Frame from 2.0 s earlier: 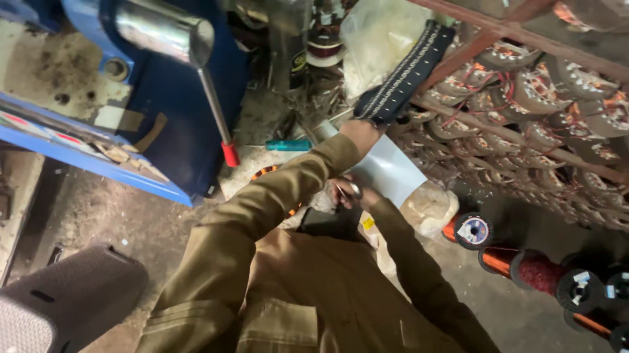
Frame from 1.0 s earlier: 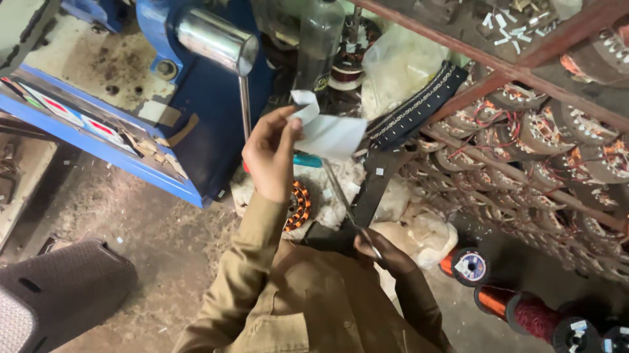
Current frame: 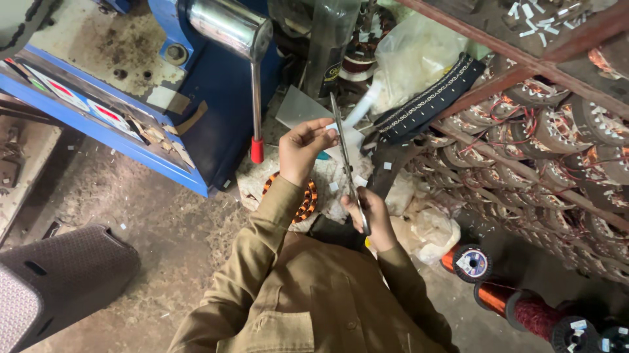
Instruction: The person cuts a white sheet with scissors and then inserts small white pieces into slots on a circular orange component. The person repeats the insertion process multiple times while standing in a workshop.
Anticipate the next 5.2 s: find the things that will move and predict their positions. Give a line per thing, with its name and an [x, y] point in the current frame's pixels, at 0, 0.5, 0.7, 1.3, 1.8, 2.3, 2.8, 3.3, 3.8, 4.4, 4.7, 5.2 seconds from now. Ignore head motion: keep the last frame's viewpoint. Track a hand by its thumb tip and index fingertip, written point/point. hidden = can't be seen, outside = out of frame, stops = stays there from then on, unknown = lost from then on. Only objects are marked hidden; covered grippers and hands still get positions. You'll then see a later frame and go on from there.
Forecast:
large metal scissors: [349, 169] [353, 176] [327, 191] stops
narrow white strip: [362, 107] [342, 104] stops
small white insulation piece: [332, 127] [339, 183] [320, 239] [284, 275] [237, 286] [245, 271] [256, 235] [220, 230] [189, 258] [192, 261] [192, 260] [203, 264]
left hand: [330, 134]/[330, 121] [332, 193]/[335, 176] [318, 241]/[319, 227] [281, 272]/[287, 259] [235, 279]/[241, 276] [239, 279]/[236, 271] [251, 246]/[251, 236] [224, 233]/[227, 220] [193, 263]/[198, 252] [194, 263]/[200, 253] [195, 262]/[202, 253] [199, 266]/[204, 260]
right hand: [346, 199]/[353, 206] [345, 207]/[357, 202] [337, 240]/[333, 229] [280, 281]/[281, 277] [231, 288]/[236, 288] [265, 263]/[258, 261] [266, 237]/[261, 233] [217, 238]/[213, 230] [183, 269]/[175, 259] [185, 271]/[177, 260] [187, 267]/[182, 258] [203, 267]/[188, 252]

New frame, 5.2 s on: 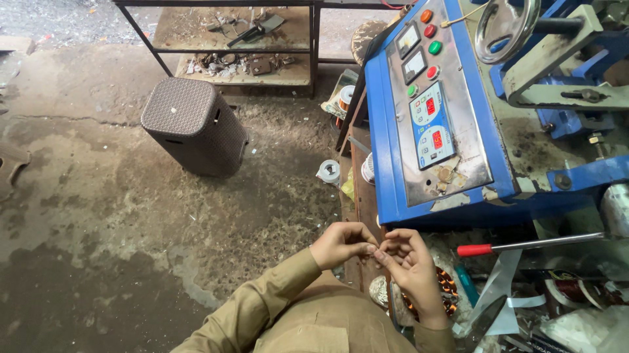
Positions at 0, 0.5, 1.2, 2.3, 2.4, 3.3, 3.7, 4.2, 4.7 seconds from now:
small white insulation piece: [377, 249] [391, 259] hidden [402, 203] [402, 200] [401, 197] stops
left hand: [371, 246]/[374, 245] [396, 344]/[411, 340] [428, 302]/[439, 283] [395, 202]/[399, 199] [393, 199]/[397, 197] [391, 195]/[396, 194] stops
right hand: [379, 253]/[387, 235] [399, 255]/[406, 247] [411, 276]/[419, 270] [406, 212]/[420, 205] [405, 211]/[420, 204] [405, 206]/[418, 200] stops

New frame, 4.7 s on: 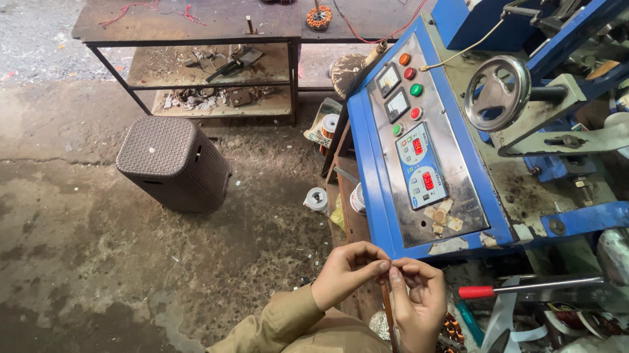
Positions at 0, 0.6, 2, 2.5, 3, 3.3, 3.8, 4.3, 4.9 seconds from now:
small white insulation piece: [390, 263] [384, 263] [384, 265] [386, 266] [385, 267] [397, 272] outside outside [419, 342]
round orange copper-wound stator: [440, 331] [440, 331] [440, 331] [440, 331] [440, 331] [440, 331] [443, 325] [430, 324] [410, 309]
left hand: [383, 266]/[386, 260] [378, 263]/[381, 256] [377, 268]/[377, 264] [376, 270]/[379, 262] [379, 271]/[380, 263] [386, 274]/[388, 266] [443, 308]/[451, 322] [412, 312]/[439, 309] [388, 296]/[392, 294]
right hand: [395, 274]/[408, 267] [384, 272]/[396, 264] [385, 273]/[399, 264] [388, 274]/[403, 268] [389, 275]/[405, 269] [403, 283]/[424, 280] outside outside [418, 346]/outside

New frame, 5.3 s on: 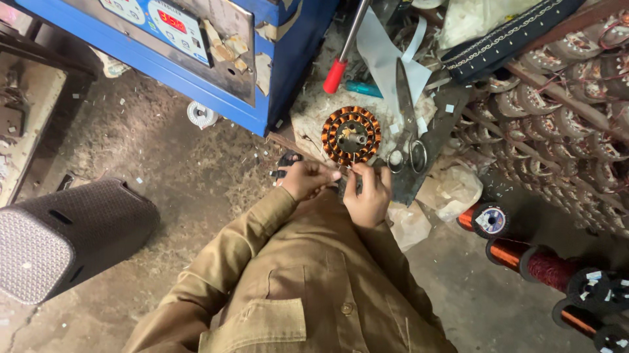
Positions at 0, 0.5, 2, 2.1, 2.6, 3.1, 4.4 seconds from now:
small white insulation piece: [345, 173] [346, 174] [358, 163] [358, 163] [352, 157] [356, 154] [347, 154]
left hand: [337, 175]/[330, 181] [342, 181]/[345, 174] [347, 181]/[358, 168] [348, 181]/[359, 168] [345, 188]/[356, 178] [332, 151]/[338, 138] [341, 156]/[342, 151]
right hand: [354, 172]/[356, 166] [347, 167]/[352, 161] [352, 168]/[364, 157] [352, 167]/[364, 155] [349, 162]/[362, 154] [354, 155]/[362, 157] [349, 161]/[354, 153]

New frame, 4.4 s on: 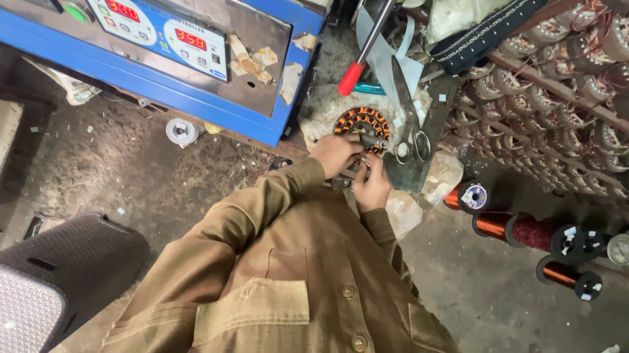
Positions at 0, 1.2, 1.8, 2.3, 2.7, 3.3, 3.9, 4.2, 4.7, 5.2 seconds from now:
right hand: [364, 165]/[368, 156] [362, 160]/[366, 157] [363, 161]/[364, 158] [359, 163]/[364, 156] [357, 150]/[362, 143] [373, 138]/[380, 129] [378, 139]/[386, 128] [381, 142]/[383, 128] [381, 144]/[387, 132] [381, 143]/[387, 132]

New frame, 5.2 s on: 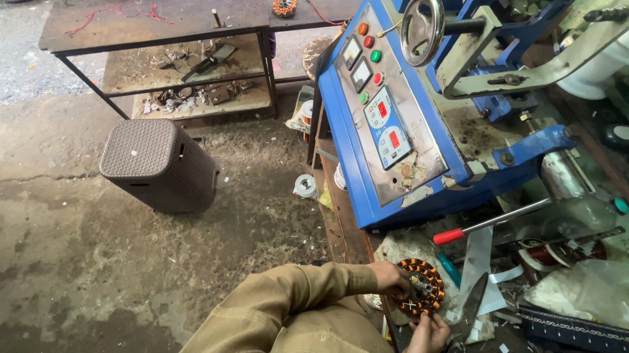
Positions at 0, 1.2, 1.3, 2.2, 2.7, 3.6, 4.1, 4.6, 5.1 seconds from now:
round orange copper-wound stator: [416, 286] [411, 283] [411, 284] [413, 281] [412, 277] [413, 278] [414, 261] stops
left hand: [399, 296]/[406, 294] [392, 294]/[402, 295] [393, 294]/[403, 294] [392, 287]/[408, 287] [393, 285]/[406, 286] [392, 283]/[404, 278] [380, 273]/[386, 270] [375, 303]/[381, 299] [388, 278]/[396, 269]
right hand: [426, 310]/[437, 312] [419, 308]/[429, 307] [419, 307]/[428, 307] [420, 306]/[429, 305] [420, 303]/[425, 302] [416, 301]/[423, 302] [420, 313]/[426, 312] [395, 281]/[389, 278] [398, 285]/[392, 286]

